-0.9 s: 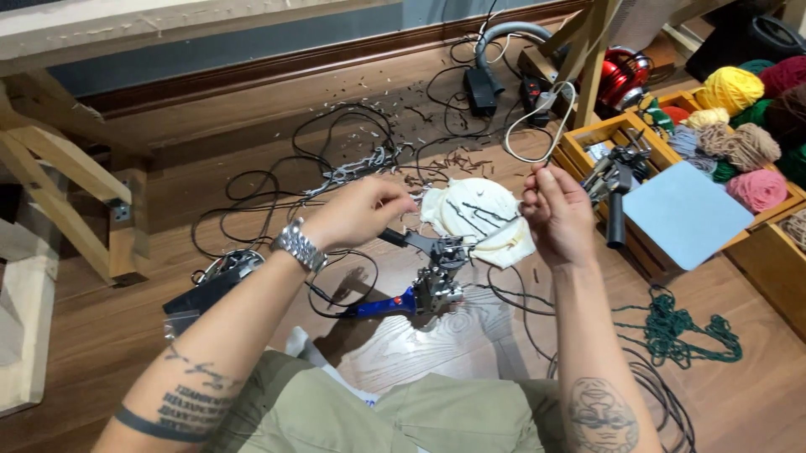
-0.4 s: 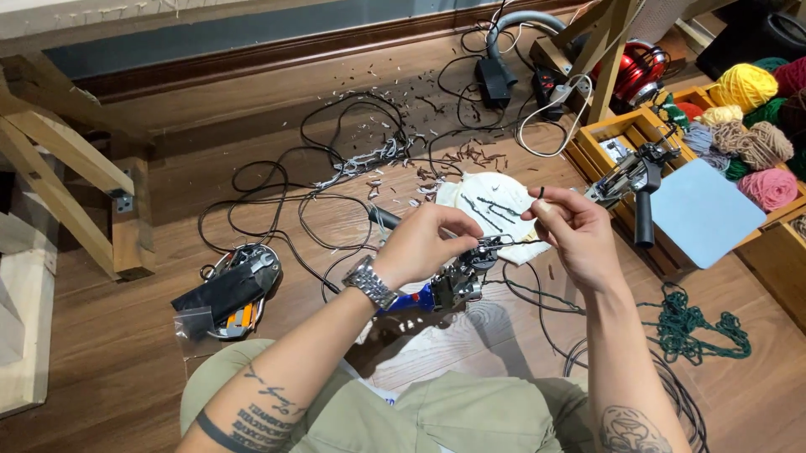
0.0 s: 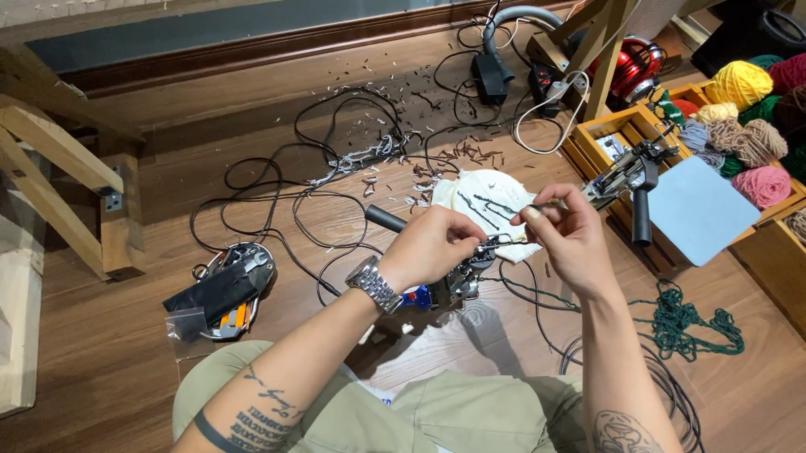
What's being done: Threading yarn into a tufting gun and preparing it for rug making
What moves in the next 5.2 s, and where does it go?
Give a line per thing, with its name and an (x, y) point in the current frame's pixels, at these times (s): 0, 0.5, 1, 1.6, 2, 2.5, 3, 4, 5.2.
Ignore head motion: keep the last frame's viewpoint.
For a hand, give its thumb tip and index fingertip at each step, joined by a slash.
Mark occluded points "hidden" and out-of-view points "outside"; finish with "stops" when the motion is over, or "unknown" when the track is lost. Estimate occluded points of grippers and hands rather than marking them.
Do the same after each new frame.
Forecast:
thin wire yarn threader: (489, 240) hidden hidden hidden hidden (526, 227) hidden hidden (475, 249)
dark yarn strand: (529, 214) (505, 253) (504, 254) (497, 253) (498, 251) (524, 240) (529, 250) (536, 246) (508, 244)
left hand: (476, 242)/(486, 237) (472, 243)/(481, 237) (472, 242)/(480, 239) (470, 247)/(482, 239) (475, 242)/(486, 232) (517, 234)/(518, 237) (523, 242)/(526, 226) (532, 240)/(524, 243) (472, 258)/(462, 245)
right hand: (526, 211)/(532, 198) (503, 252)/(507, 243) (494, 244)/(493, 232) (494, 243)/(492, 236) (501, 243)/(497, 237) (533, 235)/(533, 231) (535, 252)/(529, 238) (540, 239)/(540, 225) (520, 237)/(521, 225)

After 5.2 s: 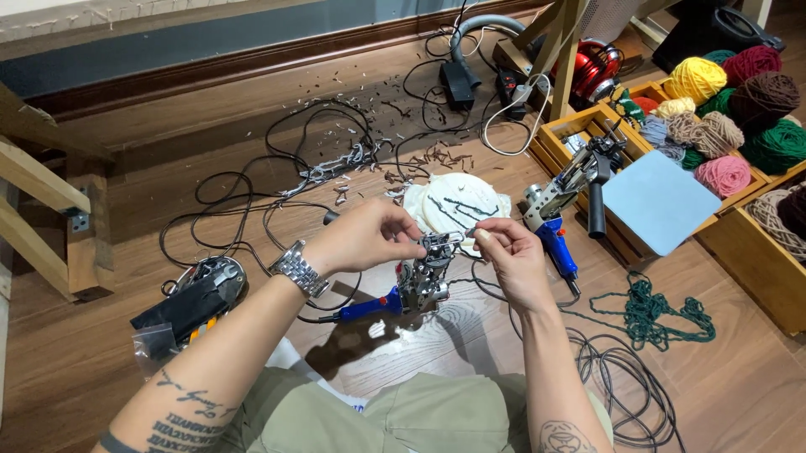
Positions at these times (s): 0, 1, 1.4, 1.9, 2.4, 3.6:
thin wire yarn threader: (428, 247) (345, 265) (301, 266) (324, 268) (358, 265) hidden
dark yarn strand: (467, 242) (455, 246) (462, 243) (464, 235) (434, 238) (462, 288)
left hand: (424, 255)/(417, 243) (359, 260)/(367, 257) (304, 262)/(311, 256) (340, 261)/(346, 254) (365, 257)/(372, 245) (371, 228)/(361, 239)
right hand: (477, 233)/(478, 222) (448, 255)/(455, 218) (462, 244)/(459, 233) (469, 221)/(464, 197) (433, 227)/(428, 207) (480, 303)/(475, 308)

